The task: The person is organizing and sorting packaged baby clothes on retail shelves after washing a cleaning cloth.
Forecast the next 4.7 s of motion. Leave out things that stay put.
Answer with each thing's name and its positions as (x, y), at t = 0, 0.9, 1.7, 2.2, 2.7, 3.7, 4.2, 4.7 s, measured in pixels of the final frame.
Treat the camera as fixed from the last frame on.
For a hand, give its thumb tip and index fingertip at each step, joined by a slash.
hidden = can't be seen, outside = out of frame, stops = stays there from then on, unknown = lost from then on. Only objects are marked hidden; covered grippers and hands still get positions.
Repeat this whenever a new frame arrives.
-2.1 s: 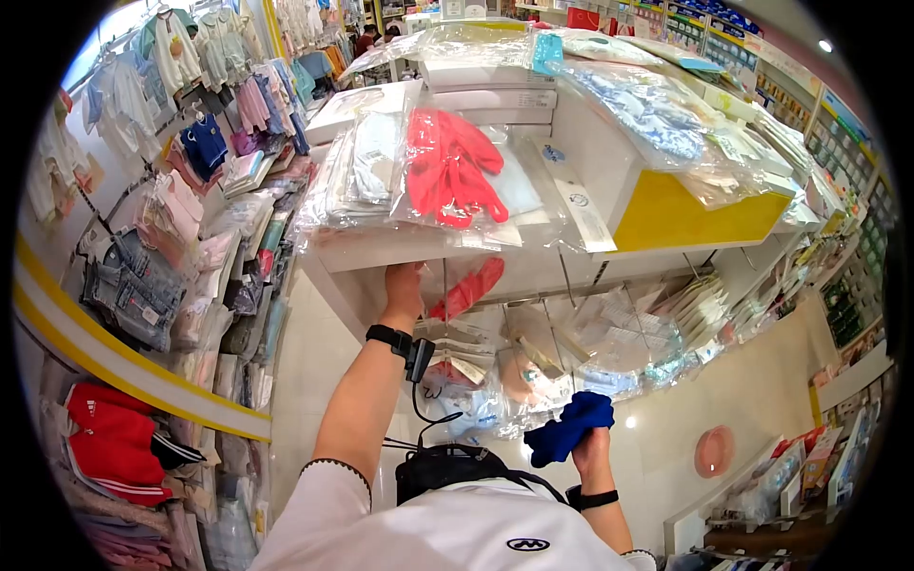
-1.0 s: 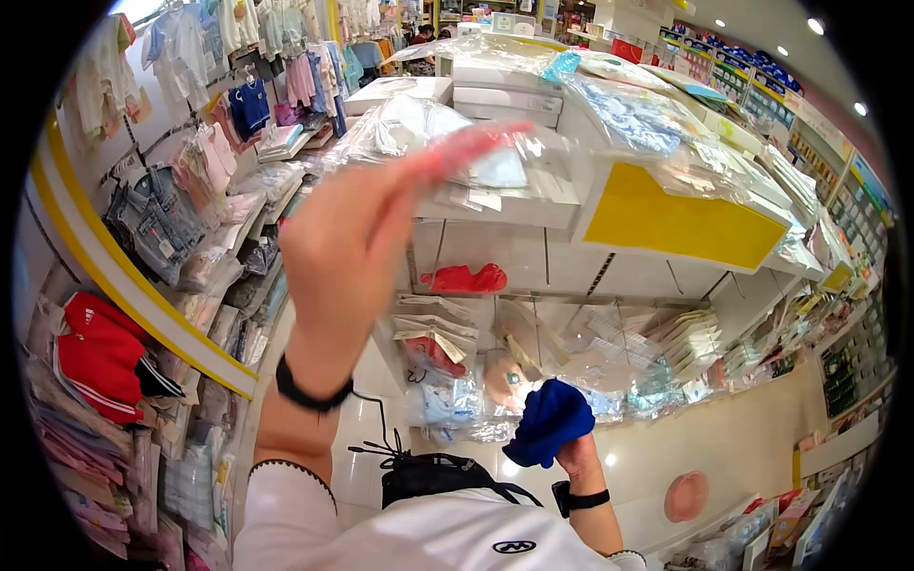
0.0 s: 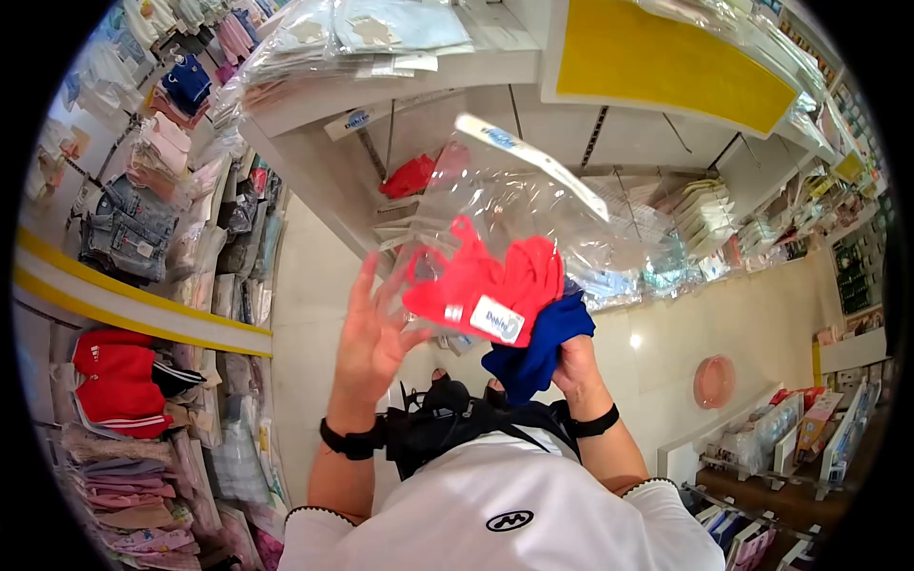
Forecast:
dark blue cleaning cloth: (538, 351) (511, 363) (567, 356) (579, 351) (577, 331) (572, 303) (555, 351) (603, 339)
red baby garment in clear bag: (493, 264) (497, 304) (512, 328) (478, 308) (473, 312) (497, 324) (546, 291) (583, 313)
left hand: (386, 314)/(384, 256) (507, 355)/(523, 334) (475, 271)/(508, 267) (472, 260)/(492, 265) (447, 269)/(466, 275) (503, 272)/(516, 288) (555, 289)/(574, 292) (583, 337)/(603, 326)
right hand: (549, 324)/(541, 304) (476, 364)/(494, 329) (538, 340)/(544, 315) (576, 336)/(569, 325) (576, 302)/(569, 298) (565, 293)/(562, 287) (527, 344)/(566, 301) (600, 328)/(598, 305)

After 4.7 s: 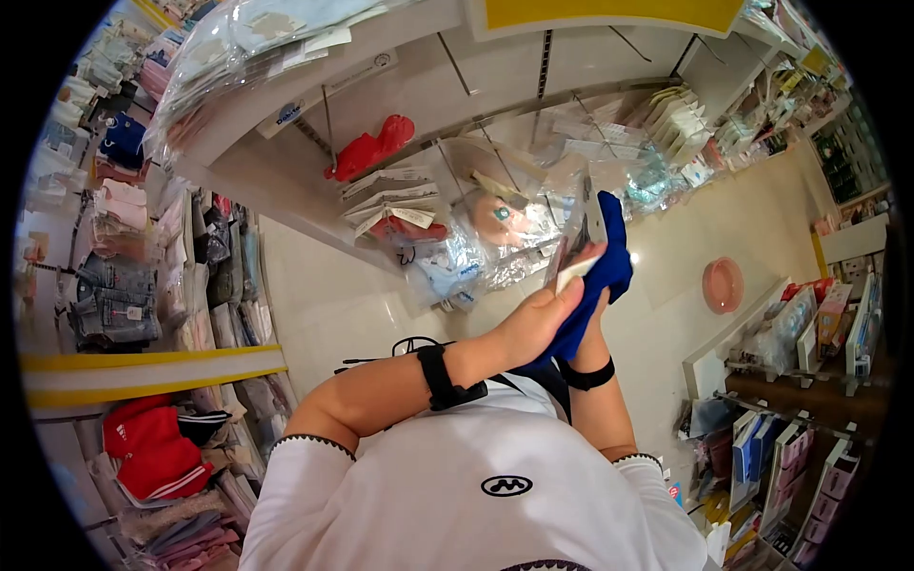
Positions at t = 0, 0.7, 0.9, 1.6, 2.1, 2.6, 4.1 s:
dark blue cleaning cloth: (603, 271) (565, 301) (561, 291) (595, 227) (544, 207) (544, 169) (498, 105)
red baby garment in clear bag: (576, 250) (548, 298) (496, 255) (484, 210) (469, 184) (471, 155) (448, 102)
left hand: (581, 280)/(599, 261) (532, 291)/(563, 283) (420, 185)/(468, 165) (414, 147)/(454, 148) (382, 135)/(413, 131) (386, 114)/(416, 107) (316, 102)/(309, 95)
right hand: (596, 261)/(589, 237) (570, 262)/(556, 249) (584, 257)/(572, 249) (607, 190)/(603, 183) (543, 160)/(540, 142) (541, 118)/(540, 111) (495, 47)/(504, 39)

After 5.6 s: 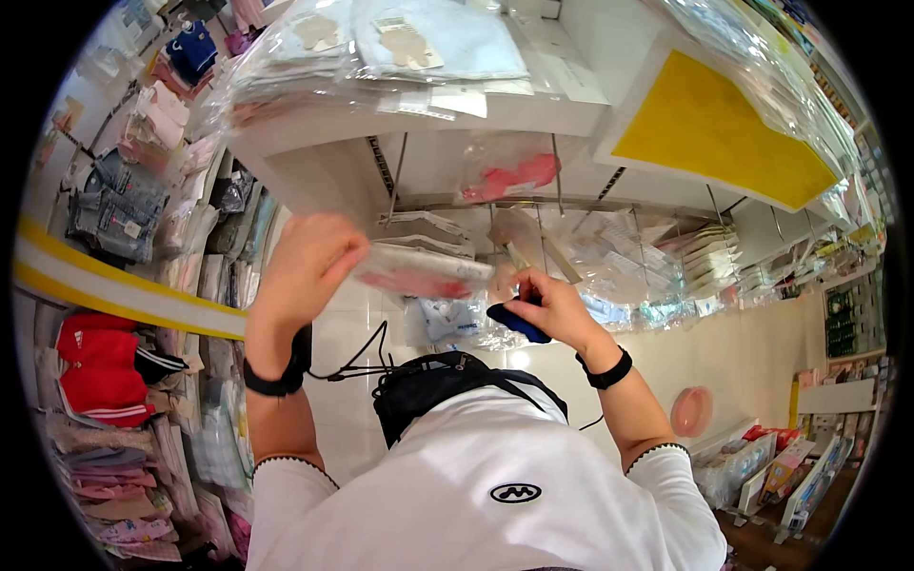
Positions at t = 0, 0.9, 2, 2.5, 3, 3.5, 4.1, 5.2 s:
dark blue cleaning cloth: (520, 320) (602, 280) (582, 235) (584, 289) (592, 336) (578, 367) (532, 390) (540, 395)
red baby garment in clear bag: (418, 273) (599, 238) (573, 194) (462, 314) stops
pale blue baby garment in clear bag: (438, 39) (438, 39) (438, 39) (438, 39) (449, 36) (433, 28) (294, 206) (513, 356)
left hand: (363, 253)/(357, 246) (557, 204)/(550, 200) (539, 160)/(544, 134) (434, 63)/(398, 28) (401, 46)/(337, 42) (371, 9)/(335, 16) (198, 342)/(212, 269) (489, 401)/(520, 367)
right hand: (513, 307)/(516, 284) (615, 230)/(603, 229) (597, 179)/(585, 184) (591, 244)/(599, 236) (599, 335)/(600, 318) (589, 358)/(588, 343) (548, 383)/(550, 363) (577, 343)/(575, 319)

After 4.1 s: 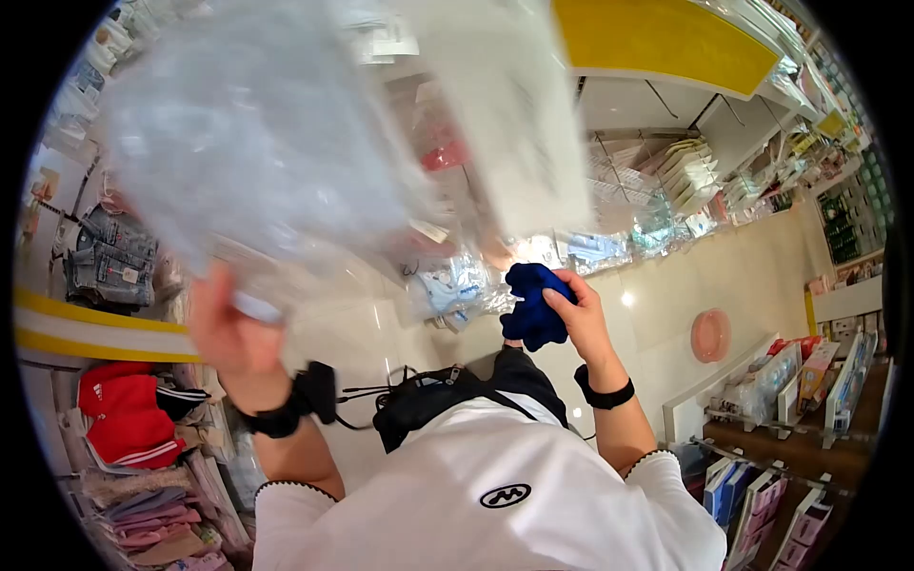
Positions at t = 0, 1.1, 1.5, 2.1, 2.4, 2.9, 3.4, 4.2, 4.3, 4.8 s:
dark blue cleaning cloth: (534, 305) (539, 300) (519, 349) (513, 371) (504, 373) (426, 339) (412, 293) (441, 389) (447, 384) (494, 341)
pale blue baby garment in clear bag: (278, 143) (506, 270) (452, 260) (412, 299) (475, 302) (419, 300) (390, 325) (425, 329) (417, 329) (376, 307)
left hand: (204, 276)/(214, 216) (486, 301)/(510, 269) (360, 267)/(404, 247) (347, 294)/(381, 277) (379, 296)/(372, 256) (413, 309)/(417, 264) (410, 313)/(440, 309) (389, 293)/(430, 280) (372, 285)/(411, 267) (357, 291)/(375, 285)
right hand: (547, 295)/(545, 277) (559, 237)/(554, 221) (574, 294)/(536, 283) (498, 344)/(493, 312) (502, 337)/(500, 301) (405, 379)/(396, 325) (399, 331)/(394, 292) (441, 312)/(419, 321) (445, 312)/(424, 322) (442, 351)/(443, 294)

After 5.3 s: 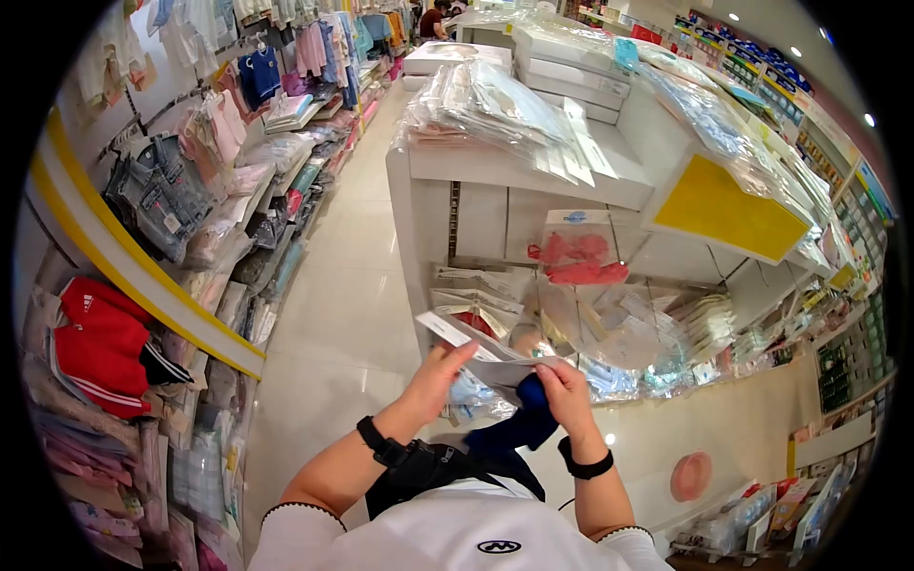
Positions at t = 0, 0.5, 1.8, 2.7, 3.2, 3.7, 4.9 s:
dark blue cleaning cloth: (523, 420) (563, 360) (536, 285) (552, 337) (566, 362) (583, 374) (598, 449)
pale blue baby garment in clear bag: (490, 360) (507, 323) (494, 244) (513, 231) stops
pale blue baby garment in clear bag: (514, 98) (514, 98) (514, 98) (514, 98) (514, 98) (570, 90) (540, 410)
left hand: (471, 342)/(476, 334) (462, 279)/(464, 279) (471, 202)/(456, 185) (563, 180)/(567, 152) (598, 182)/(602, 147) (593, 82)/(590, 83) (552, 393)/(563, 393)
right hand: (539, 368)/(533, 365) (567, 306)/(553, 313) (545, 233)/(530, 236) (552, 291)/(544, 286) (568, 318)/(558, 320) (585, 334)/(577, 330) (617, 391)/(586, 400)

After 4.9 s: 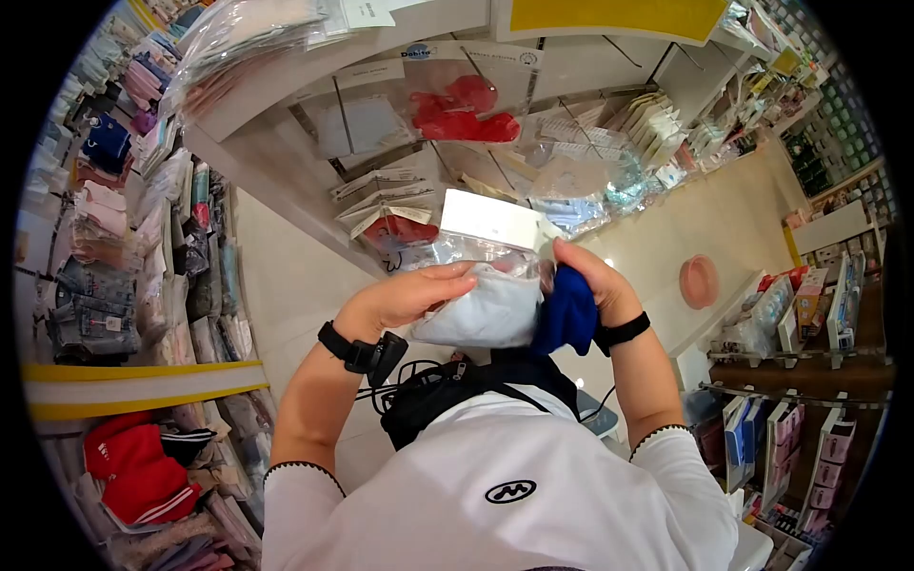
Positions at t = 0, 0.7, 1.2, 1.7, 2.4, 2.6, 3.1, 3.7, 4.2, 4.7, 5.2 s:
dark blue cleaning cloth: (567, 311) (510, 245) (540, 305) (520, 270) (523, 272) (549, 297) (569, 302) (446, 232) (445, 199) (430, 178) (407, 142)
pale blue baby garment in clear bag: (481, 293) (475, 208) (466, 287) (482, 335) (490, 315) (484, 316) (443, 307) (382, 232) (378, 200) (370, 182) (359, 152)
left hand: (472, 276)/(493, 266) (475, 240)/(501, 230) (436, 257)/(455, 224) (500, 307)/(499, 240) (469, 283)/(485, 256) (455, 286)/(472, 260) (399, 285)/(415, 256) (309, 218)/(318, 208) (312, 174)/(321, 173) (305, 150)/(314, 148) (309, 116)/(296, 116)
right hand: (558, 237)/(529, 259) (486, 263)/(498, 214) (550, 258)/(528, 261) (519, 253)/(530, 220) (543, 255)/(519, 256) (562, 251)/(533, 251) (593, 244)/(570, 260) (427, 178)/(420, 188) (429, 148)/(421, 159) (414, 126)/(410, 139) (397, 90)/(400, 89)

